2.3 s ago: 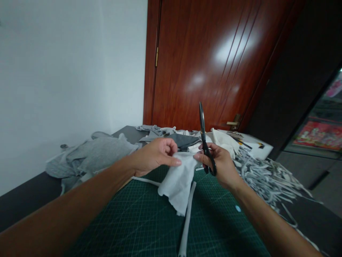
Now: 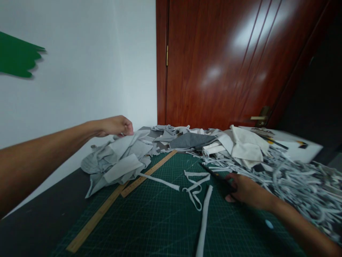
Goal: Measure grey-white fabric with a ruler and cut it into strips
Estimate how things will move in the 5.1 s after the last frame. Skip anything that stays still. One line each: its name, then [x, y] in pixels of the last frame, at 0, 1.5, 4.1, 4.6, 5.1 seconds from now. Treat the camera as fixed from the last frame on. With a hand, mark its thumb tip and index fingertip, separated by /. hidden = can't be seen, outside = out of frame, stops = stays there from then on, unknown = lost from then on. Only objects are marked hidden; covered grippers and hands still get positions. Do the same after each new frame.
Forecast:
black scissors: [222, 181] [221, 172] stops
grey-white rectangular fabric: hidden [195, 142] hidden [196, 133] [176, 215]
left hand: [135, 134]/[130, 132] [164, 124]/[164, 114] unknown
right hand: [229, 197]/[223, 184] [240, 139]/[236, 143] [251, 167]/[256, 148] [216, 160]/[207, 155] [214, 250]/[211, 246]

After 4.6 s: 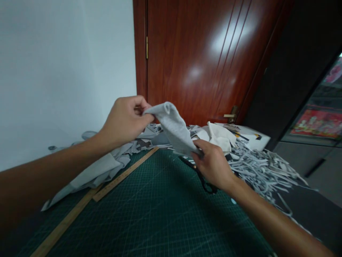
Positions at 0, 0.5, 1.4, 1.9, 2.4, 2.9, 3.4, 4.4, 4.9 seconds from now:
grey-white rectangular fabric: [175, 130] [156, 211] [164, 213] [161, 215] [146, 204] [145, 203] [145, 204] [135, 207] [135, 209]
right hand: [193, 154]/[186, 150] [191, 235]/[188, 233] [181, 184]/[183, 177] [180, 191]/[183, 187] [180, 184]/[187, 185] [189, 193]/[194, 195] [190, 186]/[189, 181] [172, 216]/[177, 214] [183, 219]/[185, 210]

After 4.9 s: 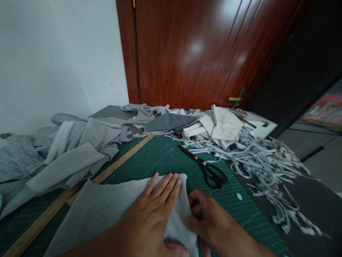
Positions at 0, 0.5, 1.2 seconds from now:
left hand: [185, 256]/[182, 187] outside/[185, 188] outside/[184, 188]
right hand: [184, 224]/[186, 211] [187, 236]/[195, 232] [193, 249]/[185, 219]

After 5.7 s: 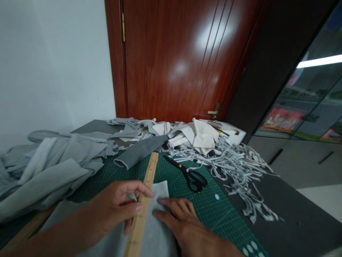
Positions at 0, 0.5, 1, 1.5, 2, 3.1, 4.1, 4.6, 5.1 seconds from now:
wooden ruler: hidden [156, 205] [154, 207] [159, 224] [160, 220] [162, 224] stops
light blue tailor's chalk: [217, 197] [217, 197] [217, 197] [217, 197] [217, 197] [217, 197] [217, 197] [191, 189] [167, 181]
right hand: outside/[151, 216] outside/[151, 207] outside/[148, 215] outside/[161, 190] outside/[162, 188] outside/[162, 189] [210, 190]/[207, 191] [209, 192]/[212, 195] [166, 183]/[166, 182]

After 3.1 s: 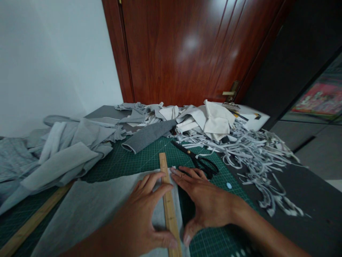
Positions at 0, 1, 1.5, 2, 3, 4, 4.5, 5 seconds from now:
light blue tailor's chalk: [229, 186] [229, 186] [200, 176] [174, 167] [170, 172] [169, 167] hidden hidden
left hand: [172, 251]/[174, 190] [168, 239]/[171, 183] [170, 244]/[173, 184] [171, 249]/[174, 186] [174, 253]/[174, 186] [175, 254]/[173, 184] [174, 252]/[173, 186] [179, 249]/[173, 196]
right hand: [181, 255]/[169, 174] [220, 179]/[217, 179] [220, 180]/[222, 183] [172, 168]/[173, 167] [175, 171]/[169, 172] [173, 166]/[167, 167] [174, 178]/[171, 180] [180, 203]/[177, 208]

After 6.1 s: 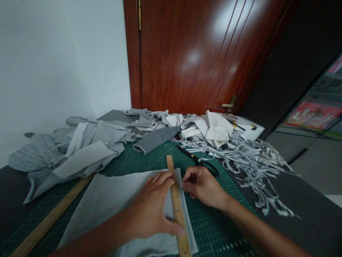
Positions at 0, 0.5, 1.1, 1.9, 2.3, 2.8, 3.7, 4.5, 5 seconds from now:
grey-white rectangular fabric: [128, 207] [128, 207] [128, 207] [128, 207] [128, 207] [128, 207] [128, 207] [146, 204] [175, 200]
wooden ruler: [177, 205] [177, 205] [177, 205] [177, 205] [177, 205] [177, 205] [178, 203] [188, 199] [212, 195]
light blue tailor's chalk: [182, 183] [175, 175] [177, 170] hidden hidden [197, 174] hidden hidden hidden
left hand: [186, 238]/[181, 187] [182, 238]/[179, 187] [181, 239]/[179, 185] [179, 236]/[177, 191] [177, 231]/[179, 187] [182, 238]/[182, 185] [141, 227]/[158, 214] [164, 240]/[187, 209] [166, 226]/[183, 208]
right hand: [184, 188]/[185, 187] [180, 176]/[177, 178] [172, 168]/[172, 163] [184, 197]/[182, 200] [198, 249]/[192, 251] [196, 178]/[194, 176] [169, 175]/[178, 177] [192, 181]/[192, 187] [202, 180]/[208, 186]

